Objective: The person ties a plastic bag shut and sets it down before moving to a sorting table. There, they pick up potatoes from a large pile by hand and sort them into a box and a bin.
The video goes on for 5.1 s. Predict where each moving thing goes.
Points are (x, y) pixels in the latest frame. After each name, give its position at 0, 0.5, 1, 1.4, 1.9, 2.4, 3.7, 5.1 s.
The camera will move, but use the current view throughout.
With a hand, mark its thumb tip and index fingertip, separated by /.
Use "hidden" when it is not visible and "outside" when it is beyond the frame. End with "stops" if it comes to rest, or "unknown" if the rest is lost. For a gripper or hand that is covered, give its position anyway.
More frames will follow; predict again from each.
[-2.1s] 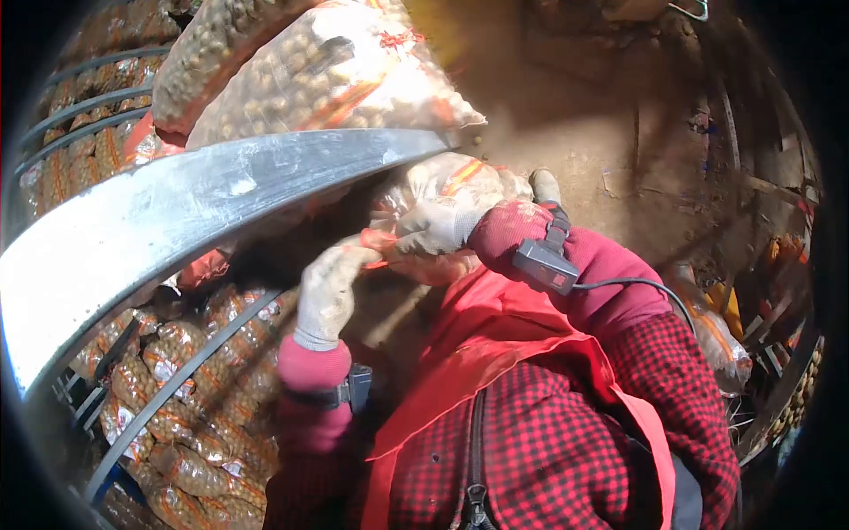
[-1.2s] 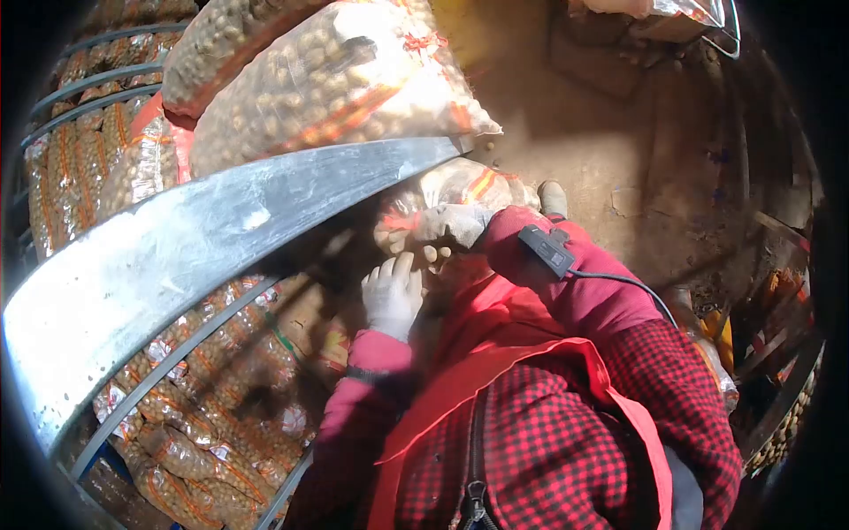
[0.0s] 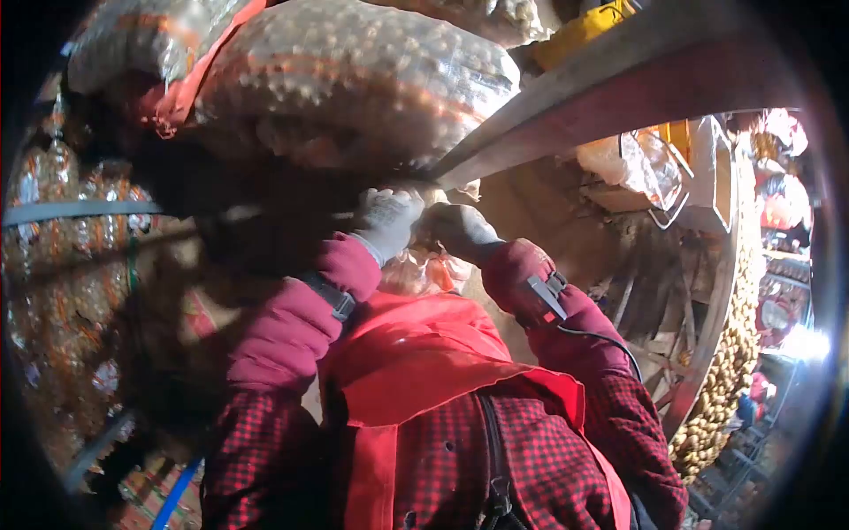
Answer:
clear plastic bag of potatoes with orange stripes: (427, 252) (407, 243) (411, 242) (402, 235) (390, 216) (393, 217) stops
left hand: (404, 222)/(416, 202) (426, 232)/(419, 223) (392, 240)/(378, 237) (369, 251)/(361, 252) (404, 220)/(414, 232) (408, 245)/(411, 241) (391, 226)/(400, 222) (362, 195)/(360, 192)
right hand: (427, 225)/(420, 229) (451, 224)/(444, 220) (448, 216)/(448, 215) (466, 239)/(469, 243) (453, 234)/(442, 227) (446, 209)/(438, 222) (452, 202)/(452, 215) (399, 265)/(399, 262)

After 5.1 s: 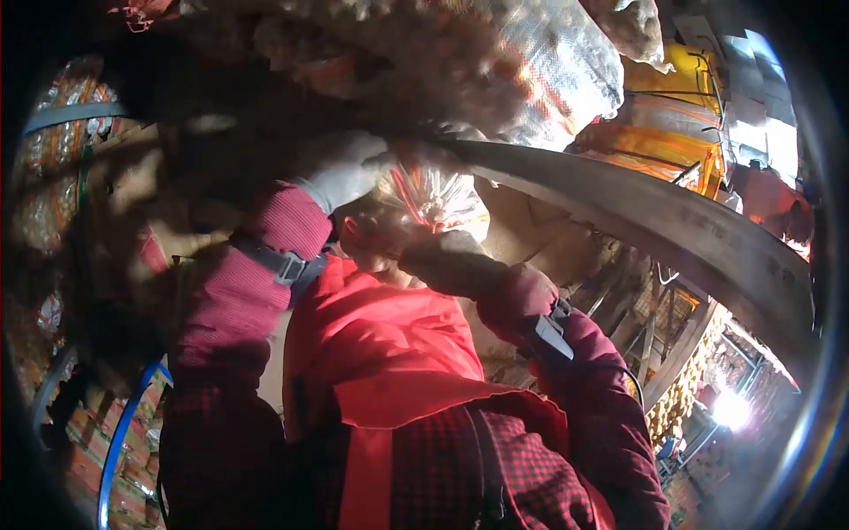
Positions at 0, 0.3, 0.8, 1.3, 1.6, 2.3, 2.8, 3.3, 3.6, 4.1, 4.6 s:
clear plastic bag of potatoes with orange stripes: (418, 209) (408, 210) (411, 207) (408, 218) (406, 216) (417, 222) (419, 214) (447, 251) (452, 246) (440, 214) (444, 203)
left hand: (385, 164)/(381, 158) (413, 242)/(398, 243) (420, 240)/(413, 228) (427, 208)/(414, 216) (433, 218)/(416, 225) (360, 187)/(355, 172) (358, 185)/(357, 180) (475, 247)/(492, 216) (483, 268)/(491, 232) (470, 253)/(473, 227) (480, 221)/(479, 206)
right hand: (407, 264)/(406, 258) (420, 242)/(416, 247) (431, 228)/(415, 237) (425, 242)/(426, 236) (434, 248)/(432, 235) (467, 230)/(474, 232) (475, 261)/(487, 245) (500, 326)/(498, 313) (534, 344)/(530, 336) (542, 357)/(535, 351) (593, 339)/(588, 333)

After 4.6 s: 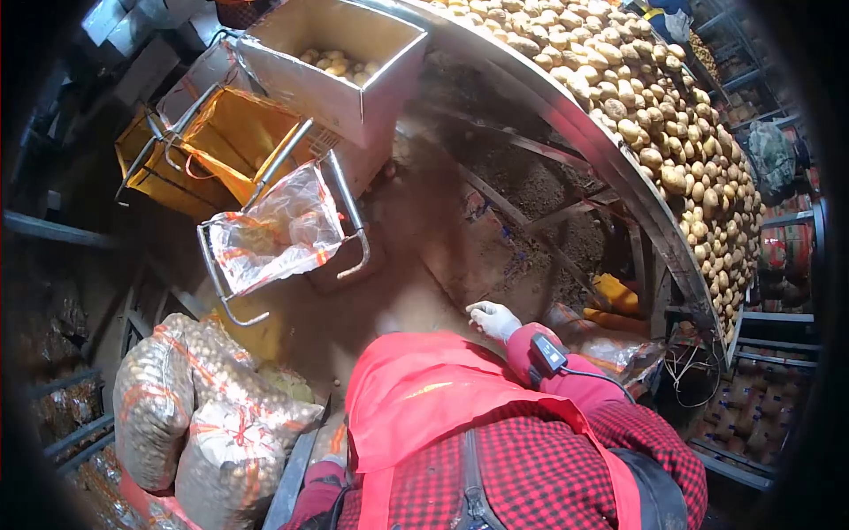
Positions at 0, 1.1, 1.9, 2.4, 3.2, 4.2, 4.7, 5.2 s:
handful of small potatoes: hidden (363, 226) (363, 226) (363, 226) hidden hidden hidden (383, 275)
left hand: (340, 448)/(333, 440) (412, 330)/(395, 325) (385, 261)/(373, 252) (371, 232)/(358, 228) (379, 230)/(372, 227) (380, 236)/(372, 236) (377, 240)/(367, 242) (385, 274)/(377, 270)
right hand: (472, 313)/(468, 311) (442, 228)/(442, 226) (404, 190)/(403, 187) (383, 182)/(381, 177) (392, 159)/(393, 152) (420, 195)/(419, 188) (459, 227)/(460, 222) (435, 214)/(435, 207)

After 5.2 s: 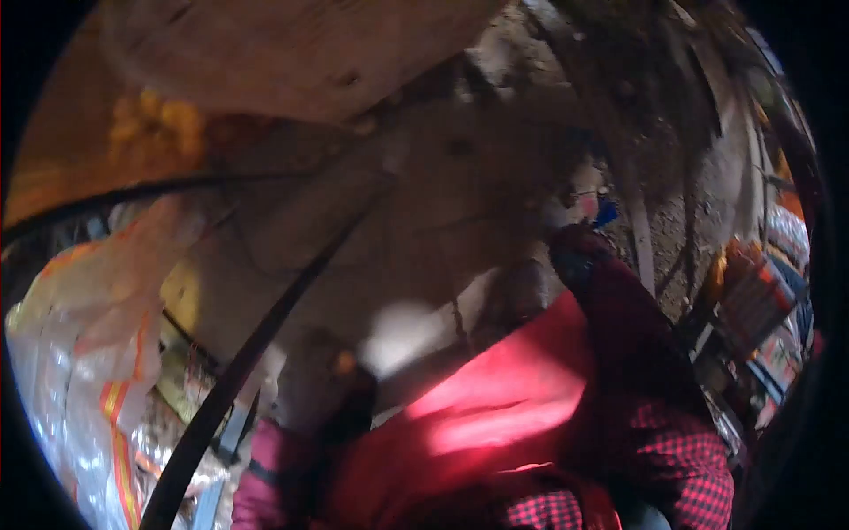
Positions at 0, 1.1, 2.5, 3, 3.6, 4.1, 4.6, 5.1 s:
left hand: (346, 367)/(333, 347) (396, 513)/(386, 496) unknown
right hand: (512, 212)/(517, 192) (601, 528)/(468, 512) unknown

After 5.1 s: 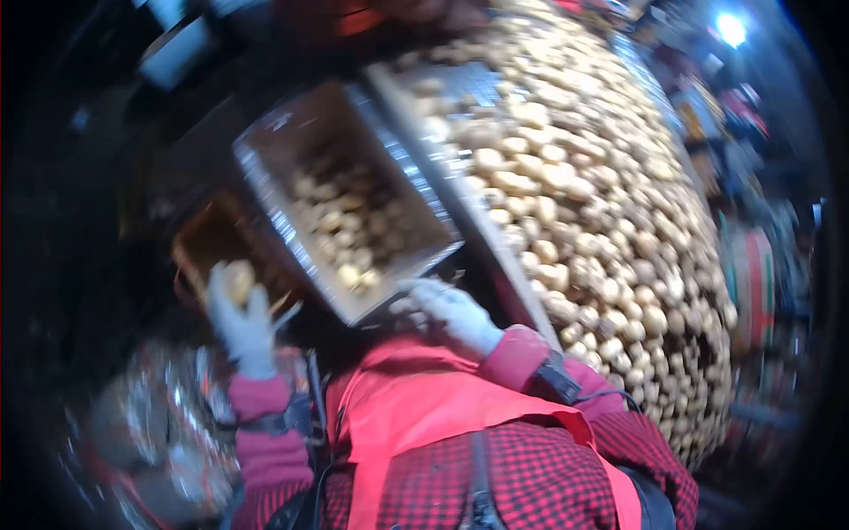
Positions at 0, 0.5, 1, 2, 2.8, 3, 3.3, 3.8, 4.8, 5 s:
left hand: (261, 289)/(230, 265) (496, 224)/(498, 174) (598, 225)/(621, 207) (577, 129)/(589, 104) (563, 118)/(577, 102) (548, 116)/(549, 104) (601, 100)/(605, 92) (602, 111)/(602, 103) (572, 103)/(587, 89) (566, 88)/(575, 71)
right hand: (418, 291)/(400, 287) (579, 271)/(557, 257) (618, 270)/(591, 254) (629, 199)/(608, 186) (624, 197)/(604, 185) (624, 198)/(603, 186) (623, 195)/(602, 185) (632, 193)/(609, 179) (635, 200)/(613, 184) (632, 200)/(610, 186)

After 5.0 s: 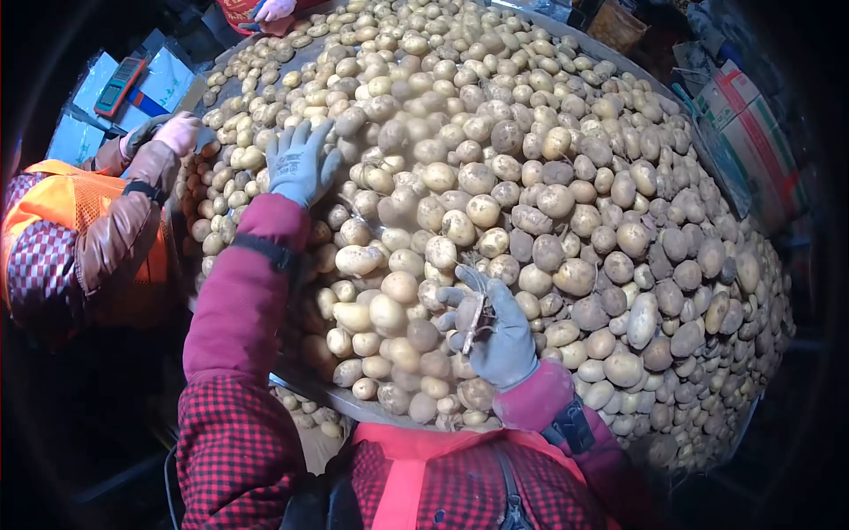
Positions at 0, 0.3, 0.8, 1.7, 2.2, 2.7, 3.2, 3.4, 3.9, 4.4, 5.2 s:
dirt clod with dry stalks: (471, 315) (469, 314) (467, 314) (470, 327) (464, 318) (462, 324) (491, 314) (487, 314) (480, 315) (477, 317) (352, 418)
left hand: (341, 155)/(334, 120) (428, 241)/(447, 202) (322, 204)/(347, 183) (456, 259)/(476, 219) (397, 129)/(396, 97) (363, 217)/(372, 183) (396, 343)/(400, 305) (370, 272)/(370, 233) (337, 136)/(337, 128) (203, 362)/(220, 346) (334, 484)/(330, 473)
right hand: (496, 283)/(458, 275) (500, 277)/(454, 268) (495, 277)/(452, 268) (472, 307)/(458, 289) (458, 311)/(451, 294) (484, 289)/(444, 290) (517, 281)/(483, 274) (517, 284)/(483, 275) (507, 277)/(471, 277) (491, 298)/(472, 276) (337, 409)/(319, 386)

